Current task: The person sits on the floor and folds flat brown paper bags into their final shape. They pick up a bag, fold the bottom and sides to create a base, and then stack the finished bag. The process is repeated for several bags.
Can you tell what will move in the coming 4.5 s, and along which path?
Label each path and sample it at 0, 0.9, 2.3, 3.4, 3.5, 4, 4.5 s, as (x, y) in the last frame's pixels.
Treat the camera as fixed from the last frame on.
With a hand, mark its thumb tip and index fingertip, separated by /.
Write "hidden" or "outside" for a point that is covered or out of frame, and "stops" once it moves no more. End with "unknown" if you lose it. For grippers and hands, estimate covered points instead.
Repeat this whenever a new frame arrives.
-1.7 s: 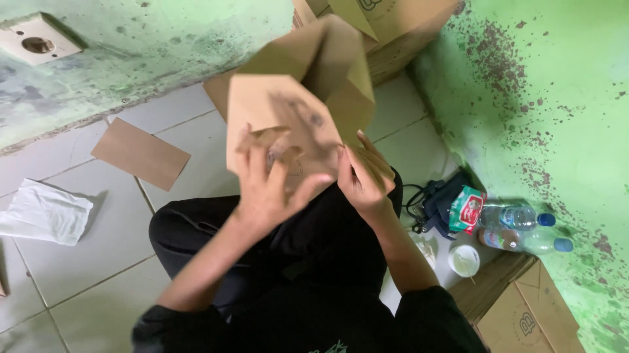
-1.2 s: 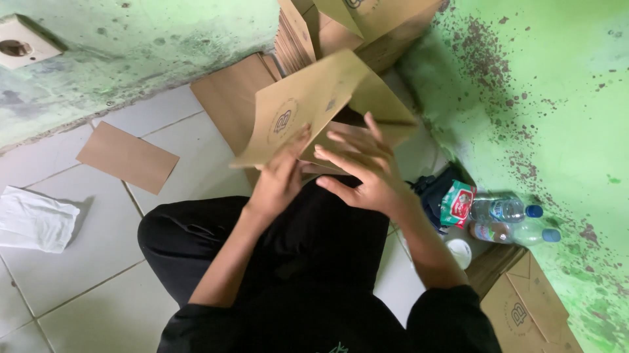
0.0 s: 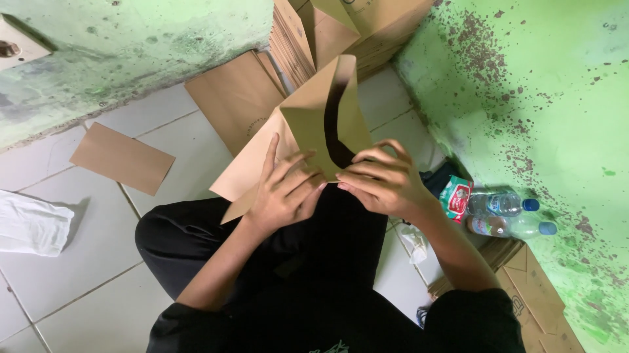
brown paper bag with logo: (300, 142) (309, 147) (279, 225) (276, 219) (277, 220) (265, 191) (268, 180)
left hand: (326, 182)/(326, 181) (330, 200)/(299, 160) (296, 199)/(304, 195) (312, 198)/(316, 193) (307, 194)/(312, 195) (302, 156)/(293, 164) (311, 204)/(295, 145)
right hand: (339, 183)/(336, 180) (355, 198)/(395, 192) (341, 193)/(345, 192) (326, 187)/(323, 188) (324, 187)/(320, 187) (307, 192)/(319, 201) (321, 174)/(313, 166)

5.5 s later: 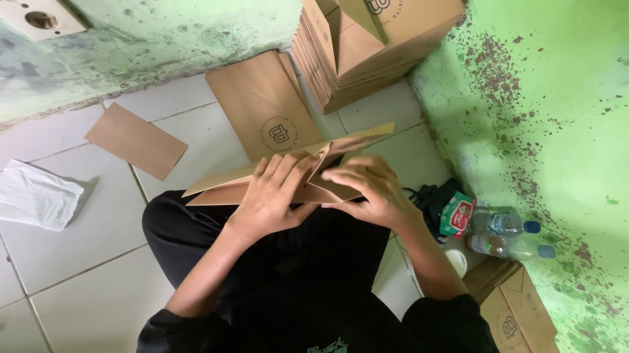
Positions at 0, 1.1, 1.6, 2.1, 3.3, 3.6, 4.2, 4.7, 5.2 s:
brown paper bag with logo: (290, 176) (284, 171) (287, 168) (276, 168) (299, 92) (297, 119) (278, 157) (288, 171) (280, 179)
left hand: (318, 201)/(317, 160) (302, 166)/(297, 164) (294, 178)/(292, 172) (289, 175)/(285, 172) (304, 207)/(308, 170) (297, 168)/(313, 173) (308, 183)/(310, 126) (323, 202)/(333, 136) (327, 209)/(332, 142)
right hand: (326, 201)/(332, 174) (310, 166)/(312, 169) (307, 176)/(296, 176) (308, 165)/(291, 163) (386, 77)/(374, 89) (370, 104)/(367, 119) (414, 96)/(401, 90) (345, 166)/(364, 191) (341, 173)/(366, 198)

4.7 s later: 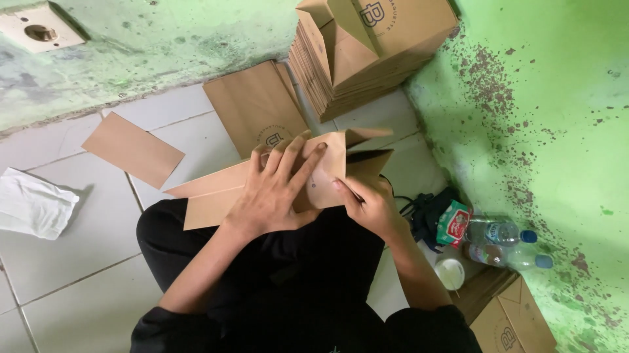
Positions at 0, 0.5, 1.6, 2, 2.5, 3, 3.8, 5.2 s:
brown paper bag with logo: (280, 181) (272, 189) (274, 195) (275, 182) (276, 181) (276, 178) (263, 101) (262, 134)
left hand: (316, 211)/(324, 147) (319, 219)/(323, 152) (318, 208)/(330, 187) (313, 196)/(318, 172) (305, 182)/(311, 176) (315, 175)/(311, 173) (238, 136)/(219, 119) (233, 156)/(229, 152)
right hand: (337, 177)/(356, 201) (332, 183)/(358, 208) (357, 163)/(352, 152) (320, 222)/(339, 142) (320, 187)/(316, 186) (329, 183)/(322, 176) (290, 164)/(285, 146) (293, 143)/(297, 135)

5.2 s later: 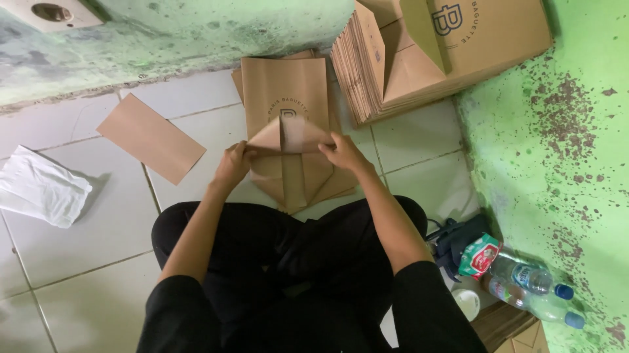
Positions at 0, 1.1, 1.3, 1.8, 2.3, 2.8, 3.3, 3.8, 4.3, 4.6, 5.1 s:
left hand: (252, 152)/(249, 147) (283, 154)/(268, 141) (290, 155)/(269, 141) (266, 143)/(261, 122) (275, 167)/(271, 147) (275, 165)/(270, 144) (254, 146)/(251, 136) (253, 144)/(253, 140) (252, 146)/(257, 143) (256, 155)/(257, 150) (260, 156)/(261, 146)
right hand: (321, 150)/(326, 140) (286, 155)/(305, 125) (301, 141)/(303, 119) (313, 140)/(307, 118) (314, 153)/(305, 144) (284, 157)/(264, 142) (275, 154)/(262, 141) (276, 155)/(265, 143) (276, 163)/(265, 149) (274, 167)/(264, 152) (271, 169)/(257, 154)

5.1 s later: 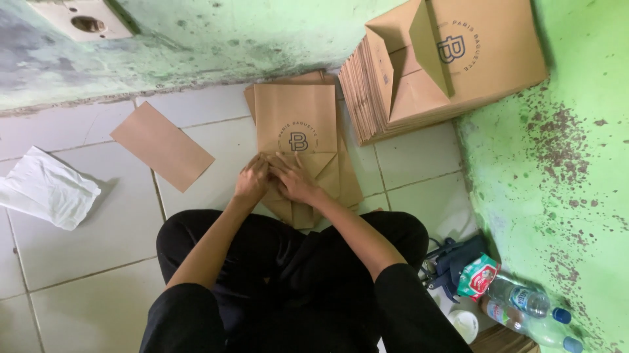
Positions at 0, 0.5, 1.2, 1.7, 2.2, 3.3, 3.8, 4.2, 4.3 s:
brown paper bag with logo: (298, 152) (296, 150) (291, 151) (295, 155) (293, 154) (292, 142) (294, 141) (293, 133) (293, 133)
left hand: (266, 168)/(268, 159) (270, 170)/(268, 154) (267, 177)/(273, 159) (293, 206)/(294, 174) (281, 222)/(286, 186) (271, 199)/(277, 186) (281, 201)/(284, 169) (284, 185)/(279, 176) (285, 183)/(277, 170)
right hand: (278, 182)/(265, 167) (292, 184)/(301, 152) (317, 161)/(321, 154) (311, 179)/(316, 158) (318, 204)/(307, 188) (319, 196)/(316, 188) (316, 200)/(311, 176) (313, 177)/(314, 170) (312, 173)/(310, 160)

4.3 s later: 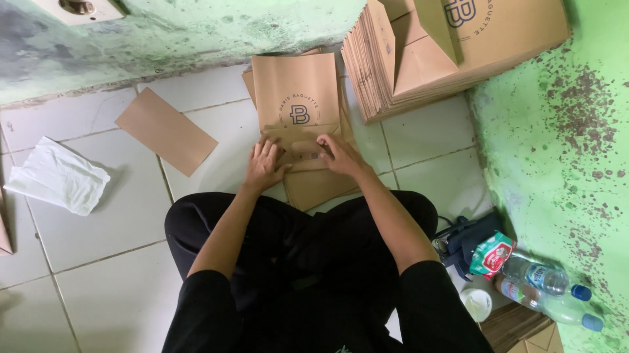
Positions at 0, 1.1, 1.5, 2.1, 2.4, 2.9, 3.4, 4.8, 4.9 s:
brown paper bag with logo: (298, 115) (299, 113) (299, 113) (299, 114) (299, 113) (305, 116) (306, 117) (306, 128) (307, 126)
left hand: (292, 166)/(283, 154) (270, 172)/(289, 153) (270, 173)/(279, 143) (271, 176)/(282, 145) (270, 175)/(286, 148) (306, 162)/(313, 151) (297, 167)/(303, 150) (307, 156)/(312, 136) (297, 154)/(305, 143)
right hand: (319, 155)/(316, 142) (340, 168)/(330, 147) (321, 158)/(315, 137) (288, 155)/(292, 142) (292, 141)/(298, 138) (327, 160)/(318, 150) (344, 175)/(344, 167) (334, 156)/(320, 135) (340, 156)/(329, 143)

